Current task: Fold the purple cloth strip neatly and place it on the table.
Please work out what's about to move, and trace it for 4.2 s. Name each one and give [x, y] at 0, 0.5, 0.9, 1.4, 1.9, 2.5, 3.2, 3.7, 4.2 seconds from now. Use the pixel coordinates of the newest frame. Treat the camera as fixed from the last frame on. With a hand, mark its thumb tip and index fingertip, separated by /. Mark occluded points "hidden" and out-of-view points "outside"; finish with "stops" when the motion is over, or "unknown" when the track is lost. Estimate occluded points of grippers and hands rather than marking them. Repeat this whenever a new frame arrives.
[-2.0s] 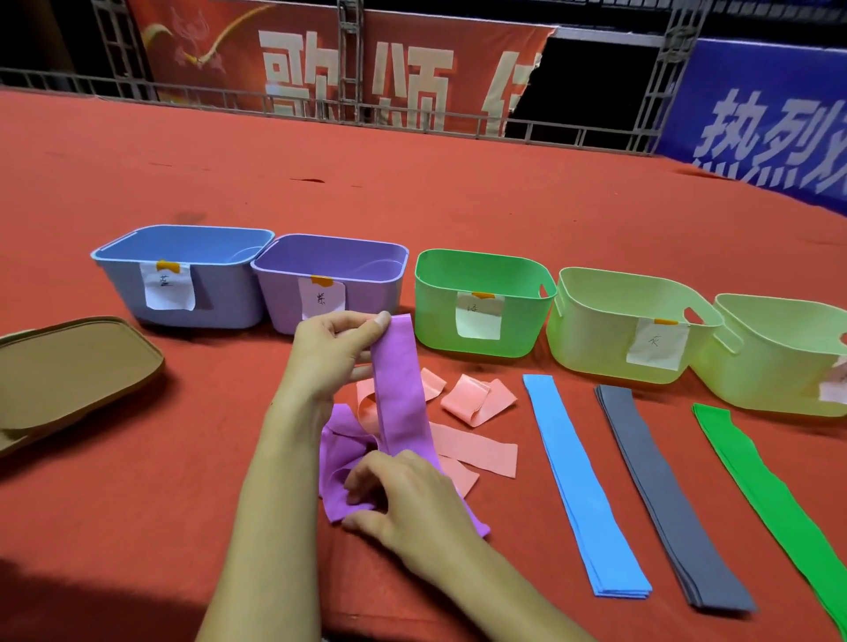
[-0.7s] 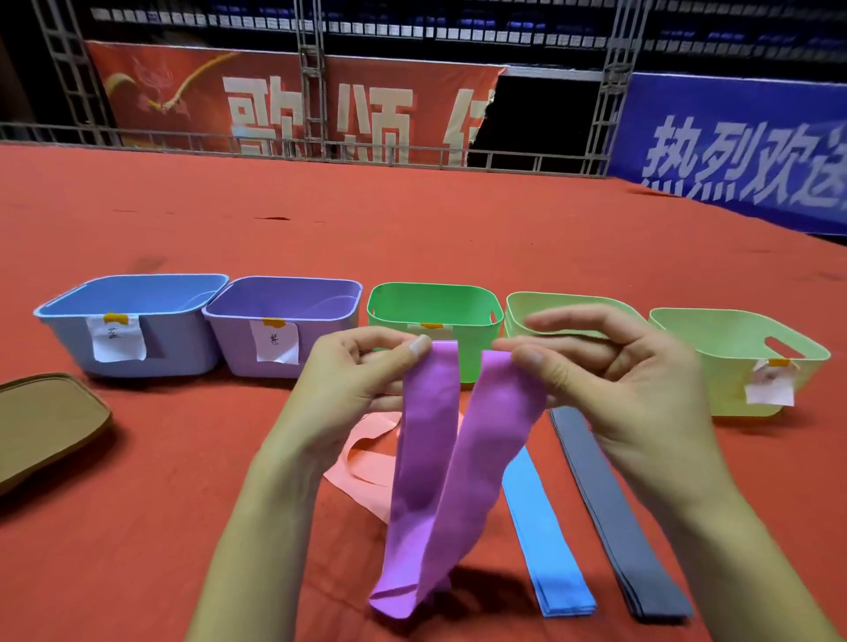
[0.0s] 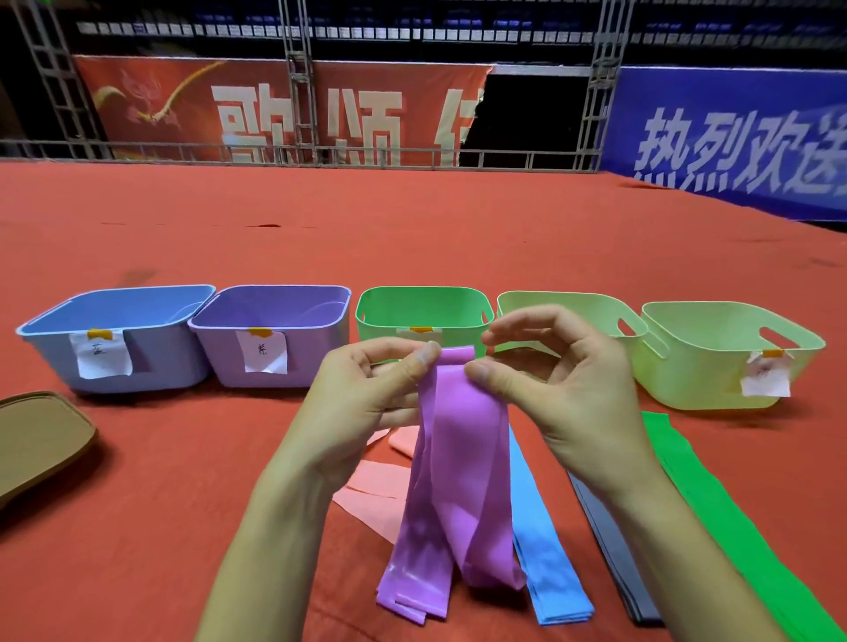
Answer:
stack of purple strips: [421, 510] [418, 520] [388, 519] [379, 506] [388, 441] [394, 438] [378, 439] [364, 435] [361, 437]
purple strip: [474, 470] [467, 460] [419, 451] [401, 438] [384, 437] [392, 434] [374, 436] [364, 433] [359, 434]
left hand: [432, 353]/[440, 359] [434, 343]/[448, 357] [384, 324]/[391, 330] [335, 312]/[343, 321] [353, 309]/[361, 320] [374, 313]/[376, 321] [334, 311]/[341, 322] [318, 309]/[327, 321] [307, 308]/[316, 320]
right hand: [472, 372]/[495, 334] [461, 349]/[492, 323] [443, 437]/[463, 415] [442, 501]/[443, 478] [420, 511]/[422, 491] [396, 516]/[413, 475] [394, 528]/[404, 524] [415, 540]/[404, 522] [417, 543]/[410, 518]

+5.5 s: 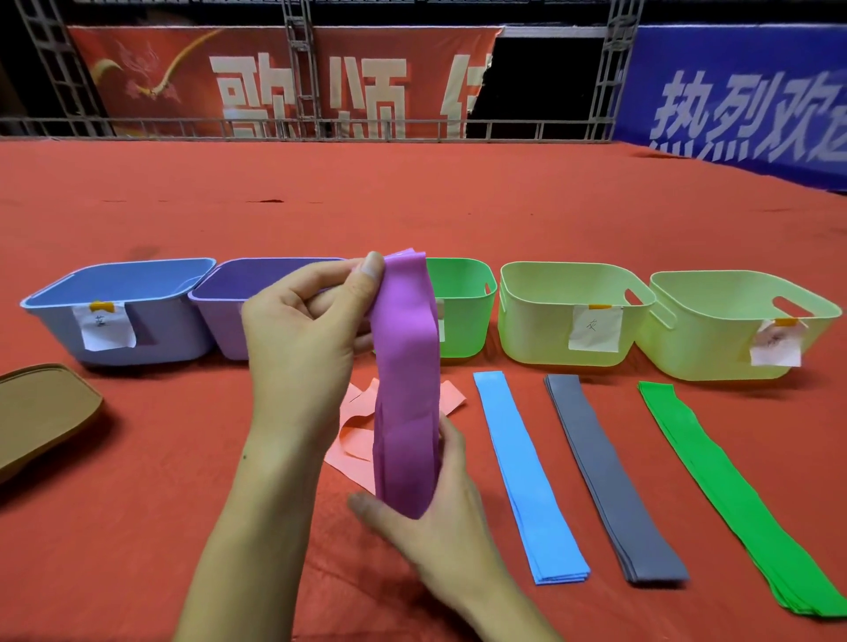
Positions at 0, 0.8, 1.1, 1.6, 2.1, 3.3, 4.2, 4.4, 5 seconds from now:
stack of purple strips: [408, 394] [372, 408] [370, 423] [367, 444] [385, 464] [677, 502] [657, 481] stops
purple strip: [408, 390] [372, 406] [370, 420] [367, 442] [385, 461] [676, 499] [657, 478] stops
left hand: [373, 266]/[380, 277] [314, 275]/[323, 288] [314, 285]/[321, 295] [305, 300]/[312, 311] [322, 321]/[328, 328] [596, 365]/[595, 372] [614, 375]/[591, 373] [604, 377]/[595, 371] [621, 395]/[627, 387]
right hand: [351, 508]/[426, 404] [366, 499]/[407, 441] [351, 524]/[406, 458] [390, 513]/[392, 450] [424, 567]/[410, 467] [753, 620]/[724, 540] [697, 542]/[708, 505] [699, 545]/[712, 510] [689, 503]/[698, 488]

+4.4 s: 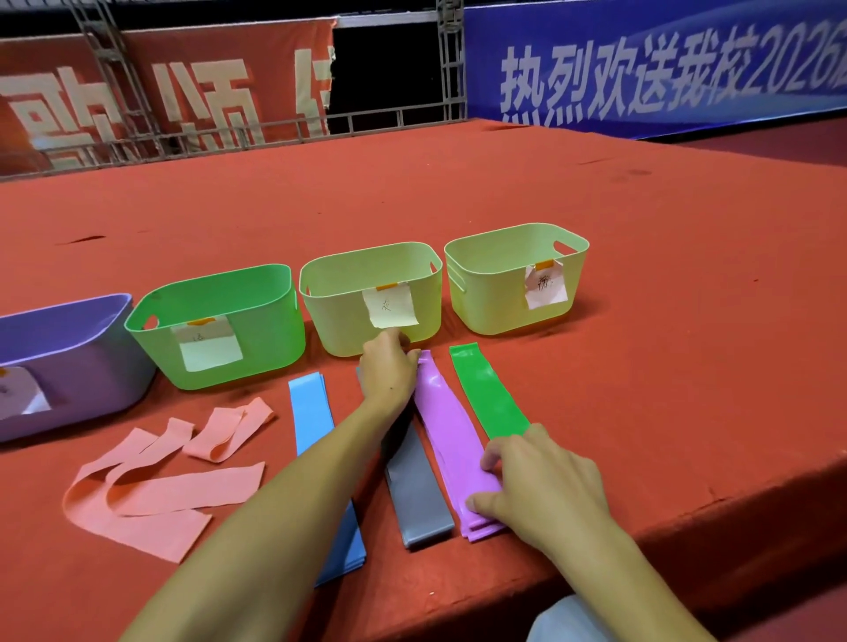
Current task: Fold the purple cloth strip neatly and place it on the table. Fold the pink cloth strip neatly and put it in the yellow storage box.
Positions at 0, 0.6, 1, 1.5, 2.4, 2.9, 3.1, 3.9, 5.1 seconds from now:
pink strip: [156, 494] [156, 494] [156, 494] [212, 493] [177, 451] [96, 463] [40, 493] [117, 554] [79, 559]
pink strip: [229, 430] [229, 430] [229, 430] [229, 430] [229, 430] [229, 430] [229, 430] [215, 432] [105, 443]
left hand: [412, 351]/[406, 347] [405, 368]/[411, 359] [256, 394]/[263, 385] [210, 477]/[215, 473] [186, 456]/[188, 448] [60, 400]/[71, 395] outside [90, 415]/[98, 419] [72, 401]/[89, 393]
right hand: [465, 492]/[484, 453] [442, 458]/[453, 440] [276, 452]/[281, 437] [240, 497]/[241, 474] [236, 445]/[215, 420] [148, 516]/[156, 494] [103, 536]/[99, 471] [235, 414]/[236, 409] [129, 391]/[133, 385]

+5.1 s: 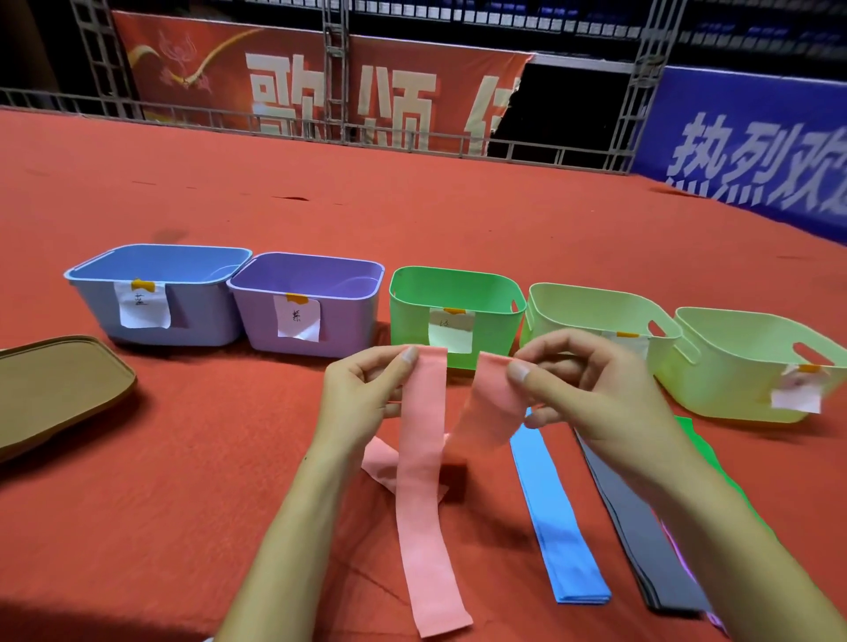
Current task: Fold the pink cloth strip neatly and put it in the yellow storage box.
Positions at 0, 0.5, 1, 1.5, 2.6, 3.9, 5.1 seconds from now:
pink strip: [418, 490] [420, 497] [413, 510] [413, 508] [414, 417] [355, 444] hidden
pink strip: [487, 408] [472, 491] [448, 485] [448, 484] [417, 414] [355, 438] hidden
pink strip: [381, 463] [381, 463] [381, 463] [381, 463] [381, 463] [399, 466] [451, 438]
left hand: [411, 353]/[417, 351] [421, 354]/[435, 355] [419, 354]/[440, 357] [422, 353]/[444, 360] [376, 290]/[383, 296] [317, 311]/[322, 320] [433, 326]/[452, 337]
right hand: [516, 372]/[519, 368] [475, 373]/[476, 368] [453, 358]/[458, 354] [455, 361]/[460, 357] [418, 466]/[407, 497] [429, 488]/[429, 479] [471, 348]/[465, 336]

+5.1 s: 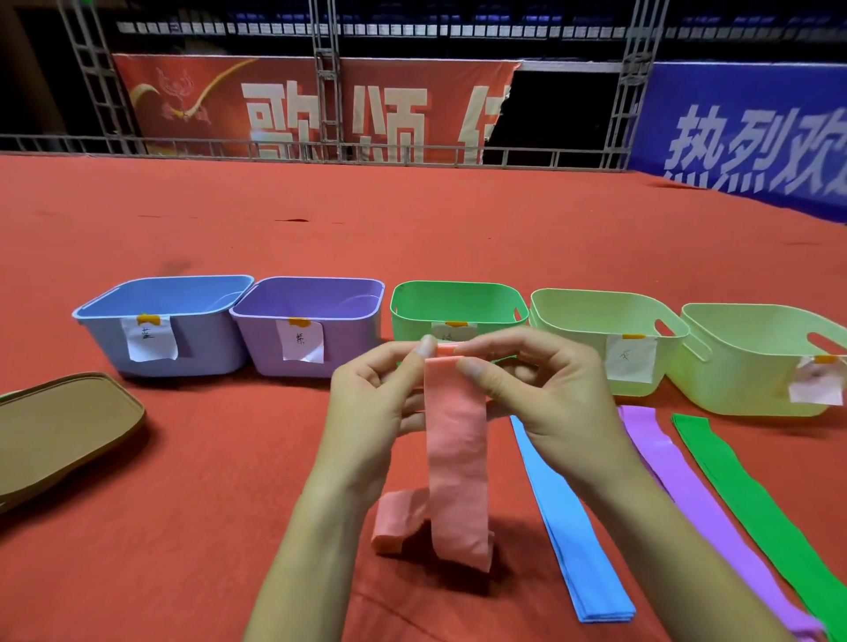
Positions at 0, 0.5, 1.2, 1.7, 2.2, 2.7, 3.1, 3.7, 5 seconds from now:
pink strip: hidden hidden [417, 427] [422, 463] [438, 474] [458, 490] [457, 502] [473, 509] [464, 485]
pink strip: [458, 457] [465, 455] [404, 429] [410, 470] [457, 480] [502, 496] [501, 506] [535, 540] [507, 498]
left hand: [432, 344]/[452, 354] [432, 342]/[464, 351] [381, 320]/[387, 321] [358, 322]/[361, 321] [375, 347]/[376, 348] [430, 373]/[428, 379] [443, 393]/[423, 402] [468, 495]/[469, 486] [476, 574]/[473, 565]
right hand: [471, 366]/[465, 354] [472, 366]/[490, 344] [406, 490]/[417, 459] [420, 568]/[436, 514] [432, 592]/[462, 486] [490, 563]/[482, 490] [477, 579]/[488, 525] [497, 600]/[495, 573] [491, 579]/[493, 560]

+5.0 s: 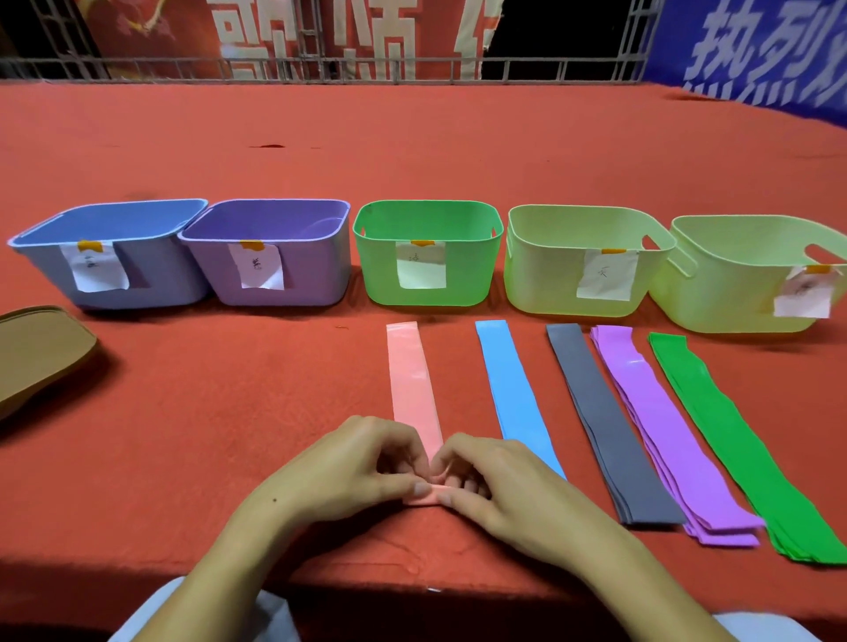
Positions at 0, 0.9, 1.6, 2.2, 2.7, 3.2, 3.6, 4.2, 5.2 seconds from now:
left hand: [424, 486]/[421, 478] [426, 496]/[418, 478] [421, 468]/[418, 457] [430, 467]/[417, 453] [426, 466]/[414, 450] [418, 471]/[416, 451] [421, 468]/[417, 448] [416, 465]/[410, 446] [422, 462]/[406, 438]
right hand: [436, 490]/[440, 473] [432, 479]/[434, 473] [430, 473]/[435, 460] [431, 466]/[436, 450] [431, 467]/[434, 452] [427, 465]/[428, 451] [425, 463]/[429, 449] stops

